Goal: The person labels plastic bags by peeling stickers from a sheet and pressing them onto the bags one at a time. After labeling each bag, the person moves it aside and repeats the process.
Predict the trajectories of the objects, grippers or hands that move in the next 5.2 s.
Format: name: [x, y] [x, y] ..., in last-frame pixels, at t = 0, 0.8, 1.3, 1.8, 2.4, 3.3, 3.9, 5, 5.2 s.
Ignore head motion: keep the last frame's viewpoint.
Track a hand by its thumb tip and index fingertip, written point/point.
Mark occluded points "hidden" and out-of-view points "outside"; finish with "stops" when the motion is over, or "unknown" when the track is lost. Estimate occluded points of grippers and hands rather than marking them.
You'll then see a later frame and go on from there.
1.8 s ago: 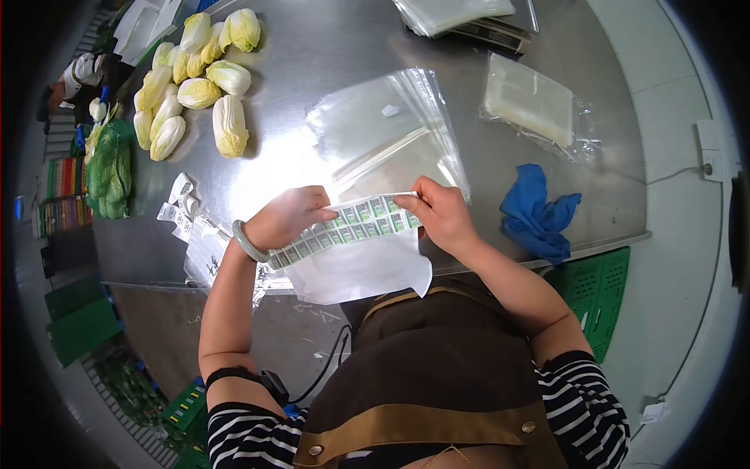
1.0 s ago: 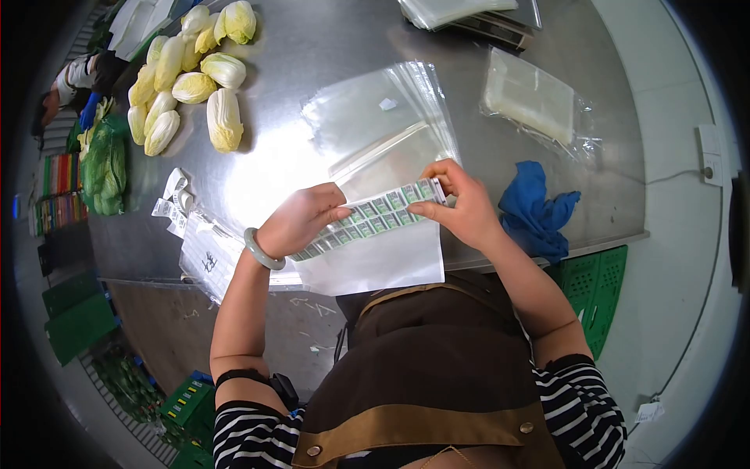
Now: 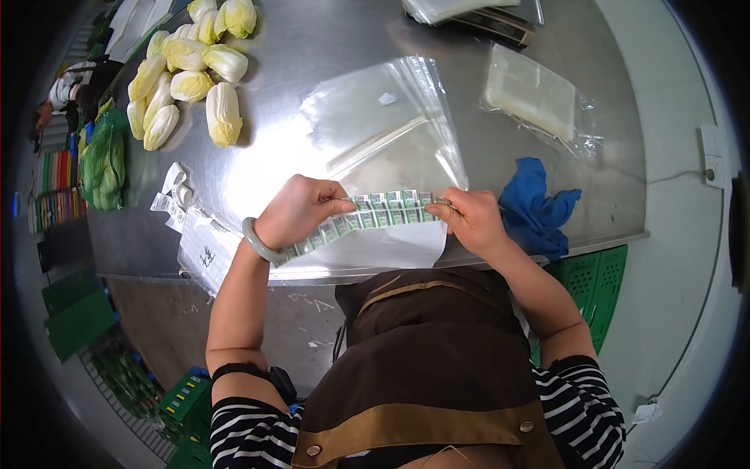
white sheet of green stickers: [366, 234] [354, 253] [267, 224] [270, 204] stops
bunch of small green stickers: hidden [374, 203] [447, 185] [459, 162] [443, 160] [430, 156] [440, 154] [450, 153] [450, 157]
left hand: [351, 209]/[343, 204] [337, 201]/[331, 193] [334, 195]/[338, 184] [356, 179]/[355, 181] [367, 195]/[365, 195] [307, 158]/[310, 160] [365, 191]/[362, 196] [359, 171]/[361, 179] [286, 146]/[299, 150]
right hand: [429, 210]/[444, 213] [385, 217]/[389, 202] [435, 165]/[442, 164] [442, 139]/[447, 144] [434, 144]/[444, 142] [428, 153]/[430, 142] [435, 121]/[442, 127] [444, 126]/[448, 135] [442, 128]/[444, 135]

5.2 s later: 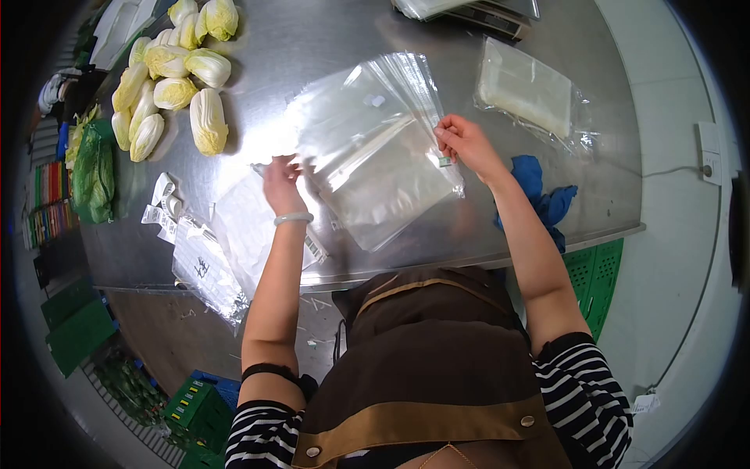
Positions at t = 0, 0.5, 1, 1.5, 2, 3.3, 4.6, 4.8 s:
white sheet of green stickers: [258, 226] [258, 226] [258, 226] [276, 217] [322, 238] [337, 247] [345, 246] [294, 240]
bunch of small green stickers: hidden hidden hidden hidden hidden hidden [358, 194] [410, 173]
left hand: [274, 156]/[287, 158] [373, 208]/[369, 204] [270, 155]/[246, 148] [263, 197]/[229, 180] [271, 211]/[264, 184] [310, 204]/[297, 187] [303, 186]/[294, 167] [269, 180]/[265, 162]
right hand: [435, 131]/[438, 137] [426, 146]/[428, 137] [391, 197]/[385, 170] [324, 224]/[328, 185] [356, 214]/[357, 201] [364, 213]/[367, 191] [361, 188]/[363, 175] [406, 146]/[409, 143]

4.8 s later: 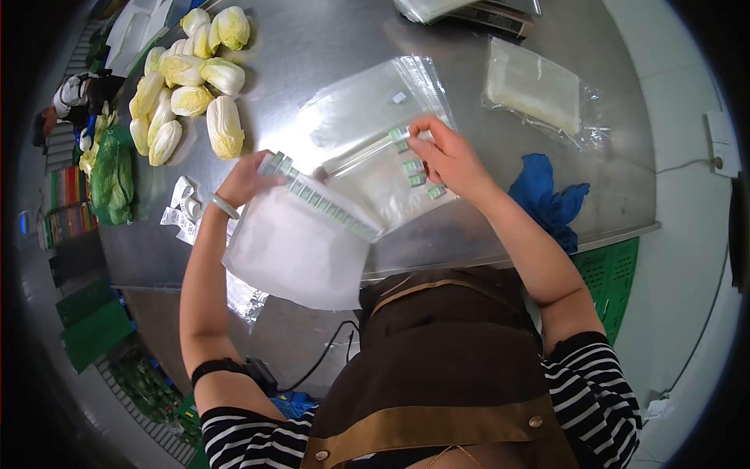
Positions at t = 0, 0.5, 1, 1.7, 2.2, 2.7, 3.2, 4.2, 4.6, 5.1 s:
white sheet of green stickers: [305, 237] [282, 223] [282, 223] [282, 223] [282, 223] [282, 223] [282, 223] [291, 227] [317, 225] [323, 220]
bunch of small green stickers: [414, 171] [438, 179] [455, 170] [438, 163] [439, 156] [427, 163] [434, 153] hidden hidden hidden
left hand: [282, 181]/[278, 165] [311, 178]/[312, 159] [320, 158]/[327, 161] [286, 162]/[290, 160] [348, 185]/[351, 186] [372, 210]/[370, 204] [281, 165]/[283, 164] [280, 183]/[257, 177] [299, 196]/[281, 180] [314, 192]/[293, 178]
right hand: [408, 145]/[412, 142] [427, 163]/[433, 162] [441, 154]/[445, 153] [429, 156]/[440, 144] [432, 137]/[440, 132] [432, 150]/[436, 139] [430, 137]/[435, 135] [396, 195]/[395, 166] [312, 186]/[321, 171] [317, 182]/[327, 166]

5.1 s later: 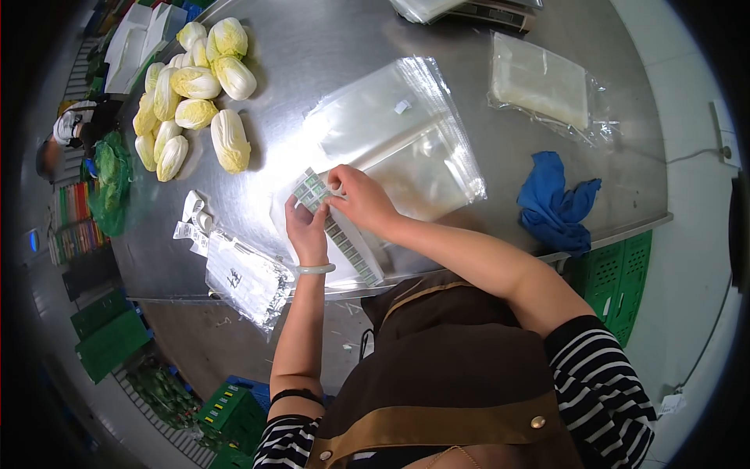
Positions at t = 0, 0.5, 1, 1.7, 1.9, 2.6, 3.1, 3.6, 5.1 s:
white sheet of green stickers: [334, 232] [340, 232] [320, 225] [306, 214] stops
bunch of small green stickers: hidden hidden [374, 197] [448, 163] [436, 170] [442, 162] [433, 162] hidden hidden
left hand: [324, 203]/[303, 190] [333, 204]/[309, 190] [303, 205]/[278, 187] [323, 170]/[331, 171] [353, 186]/[348, 183] [295, 171]/[302, 170] [386, 213]/[384, 203] [339, 169]/[334, 161] [517, 86]/[515, 80]
right hand: [326, 194]/[335, 178] [320, 193]/[330, 186] [377, 203]/[385, 196] [447, 155]/[450, 148] [434, 166]/[436, 156] [443, 160]/[448, 150] [442, 150]/[446, 135] [418, 203]/[415, 181] [632, 156]/[634, 147]

